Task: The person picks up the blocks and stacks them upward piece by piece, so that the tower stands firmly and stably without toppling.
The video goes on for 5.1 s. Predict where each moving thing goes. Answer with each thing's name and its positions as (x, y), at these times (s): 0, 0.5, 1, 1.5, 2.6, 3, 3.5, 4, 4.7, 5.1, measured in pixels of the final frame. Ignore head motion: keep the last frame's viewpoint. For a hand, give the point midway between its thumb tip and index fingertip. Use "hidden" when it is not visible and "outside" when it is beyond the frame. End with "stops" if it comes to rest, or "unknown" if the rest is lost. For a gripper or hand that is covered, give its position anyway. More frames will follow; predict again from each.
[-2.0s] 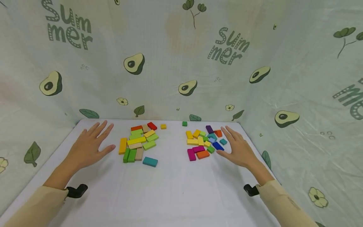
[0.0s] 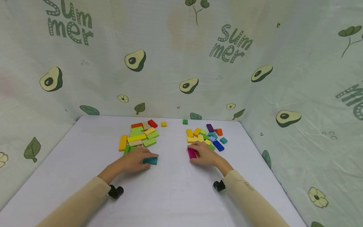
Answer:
teal rectangular block: (150, 161) (151, 163) (153, 165) (156, 163) (159, 161) stops
magenta rectangular block: (192, 153) (190, 153) (190, 153) (188, 156) (171, 162) (170, 162) (168, 161) stops
left hand: (154, 163) (154, 167) (154, 168) (158, 165) (161, 163) stops
right hand: (189, 156) (191, 155) (190, 155) (188, 158) (171, 164) (171, 164) (168, 163) (166, 163) (184, 157) (204, 153)

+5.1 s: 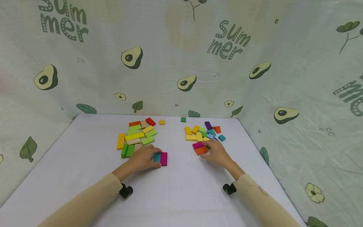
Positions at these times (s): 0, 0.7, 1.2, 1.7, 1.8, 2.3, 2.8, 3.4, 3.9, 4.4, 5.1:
orange rectangular block: (201, 151) (201, 150) (197, 152) (194, 154) (195, 153) (186, 157) (178, 158) (171, 159) stops
right hand: (202, 151) (201, 152) (196, 154) (194, 155) (194, 156) (186, 159) (177, 160) (170, 162) (167, 161) (166, 161) (185, 149)

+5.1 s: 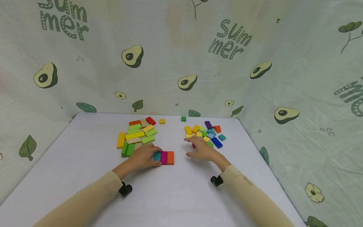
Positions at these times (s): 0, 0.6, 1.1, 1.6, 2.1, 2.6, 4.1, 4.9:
magenta rectangular block: (194, 146) (197, 145) (198, 148) (197, 150) (190, 154) (181, 157) stops
right hand: (185, 149) (195, 149) (196, 150) (197, 152) (189, 156) (179, 159) (174, 161) (184, 149)

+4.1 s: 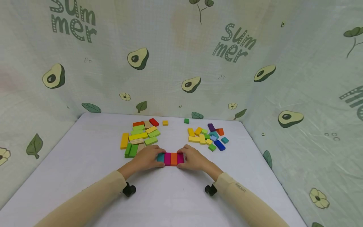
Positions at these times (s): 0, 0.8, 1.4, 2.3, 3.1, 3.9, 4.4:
yellow rectangular block: (194, 139) (194, 139) (194, 139) (191, 142) (172, 147) (167, 150) (166, 150)
right hand: (177, 162) (187, 150) (197, 140) (193, 142) (175, 148) (169, 150) (168, 150)

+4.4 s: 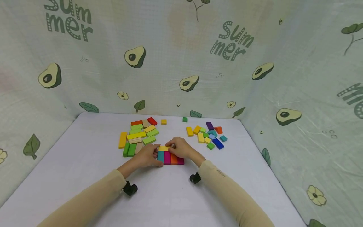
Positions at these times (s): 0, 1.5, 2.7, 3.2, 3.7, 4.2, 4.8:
yellow rectangular block: (201, 137) hidden (198, 143) (196, 144) (196, 145) (187, 145) (179, 148)
right hand: (167, 149) (191, 140) (199, 144) (197, 147) (197, 147) (187, 146) (179, 149)

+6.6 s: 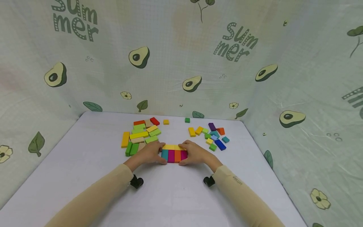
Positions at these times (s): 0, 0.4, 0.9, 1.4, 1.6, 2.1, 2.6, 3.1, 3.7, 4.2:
plain wooden rectangular block: (141, 146) (141, 146) (141, 146) (141, 146) (141, 146) (141, 146) (141, 146) (142, 152) (150, 159) (151, 161)
left hand: (167, 155) (167, 155) (166, 155) (166, 155) (166, 155) (154, 151) (144, 154) (144, 154) (150, 162) (148, 164)
right hand: (178, 156) (179, 156) (184, 154) (185, 159) stops

